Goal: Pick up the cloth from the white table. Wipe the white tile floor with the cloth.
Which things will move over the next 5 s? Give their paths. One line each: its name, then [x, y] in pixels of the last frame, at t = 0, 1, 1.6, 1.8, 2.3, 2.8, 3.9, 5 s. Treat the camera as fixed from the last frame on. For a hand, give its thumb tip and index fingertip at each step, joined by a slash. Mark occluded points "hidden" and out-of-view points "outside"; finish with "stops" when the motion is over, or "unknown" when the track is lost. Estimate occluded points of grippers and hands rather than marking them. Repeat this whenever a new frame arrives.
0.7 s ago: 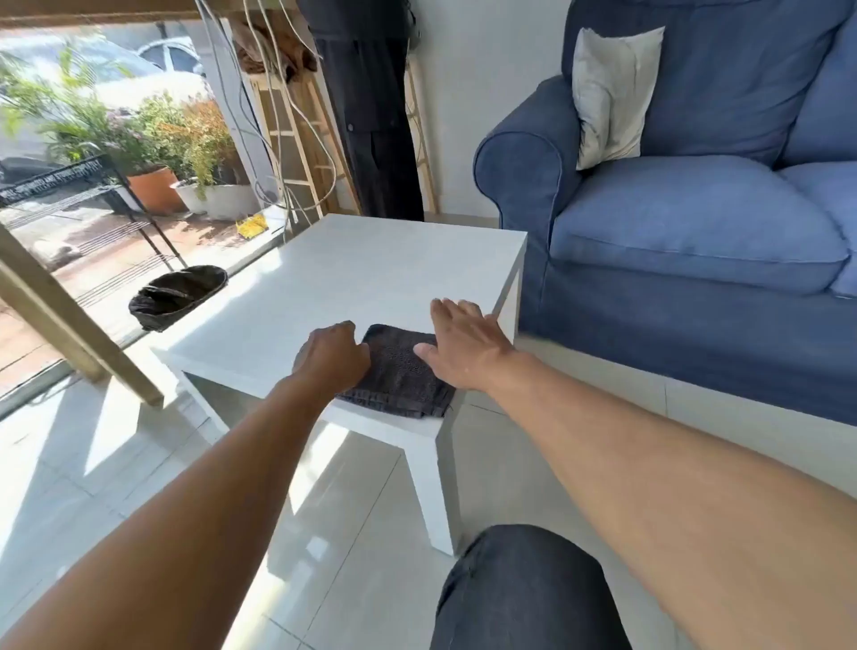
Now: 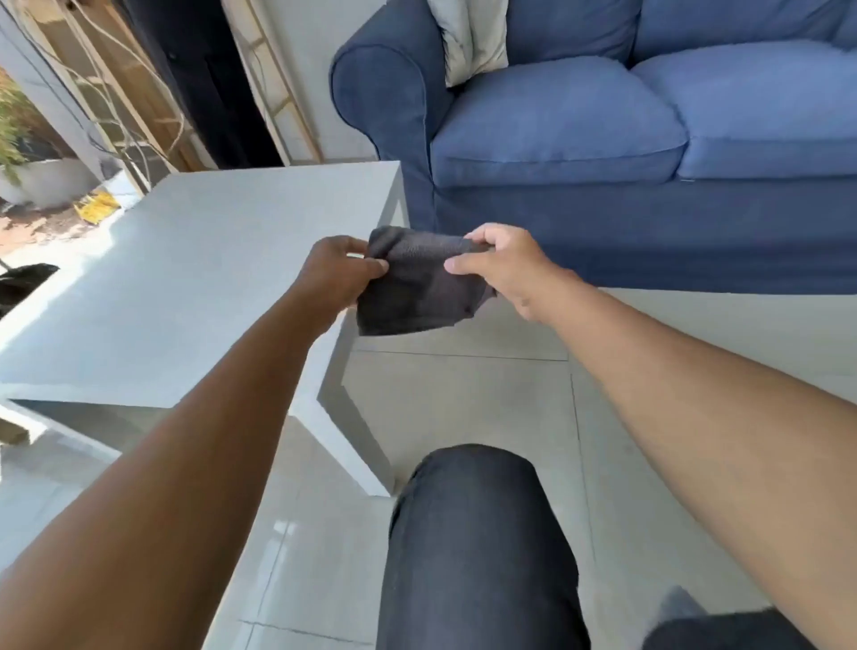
dark gray cloth: [420, 280] [560, 441] [573, 434] [591, 464] [589, 408] [682, 419] [672, 460] [582, 372]
left hand: [392, 268]/[391, 263] [512, 429]/[504, 401] [516, 421]/[504, 395] [529, 415]/[511, 391] [529, 415]/[511, 390] [551, 418]/[535, 389] [532, 410]/[521, 388] [503, 409]/[497, 386]
right hand: [454, 269]/[465, 258] [539, 456]/[532, 431] [556, 454]/[551, 432] [572, 478]/[564, 458] [572, 423]/[567, 401] [651, 414]/[662, 399] [654, 478]/[648, 454] [554, 389]/[555, 369]

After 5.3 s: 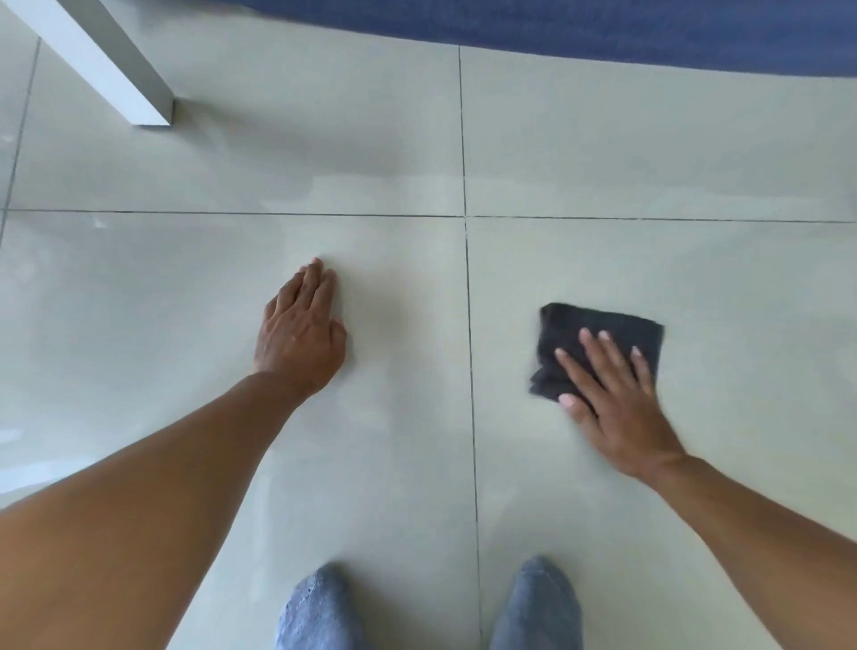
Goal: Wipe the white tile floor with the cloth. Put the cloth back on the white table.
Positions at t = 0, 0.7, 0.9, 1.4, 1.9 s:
dark gray cloth: [597, 359] [518, 394] [547, 348] [471, 429] [351, 433]
left hand: [331, 321]/[324, 273] [349, 348]/[334, 285] [372, 369]/[354, 315] [424, 412]/[423, 404] [61, 397]/[43, 343]
right hand: [565, 397]/[558, 351] [497, 431]/[487, 384] [483, 379]/[486, 330] [506, 404]/[509, 384] [498, 367]/[513, 337]

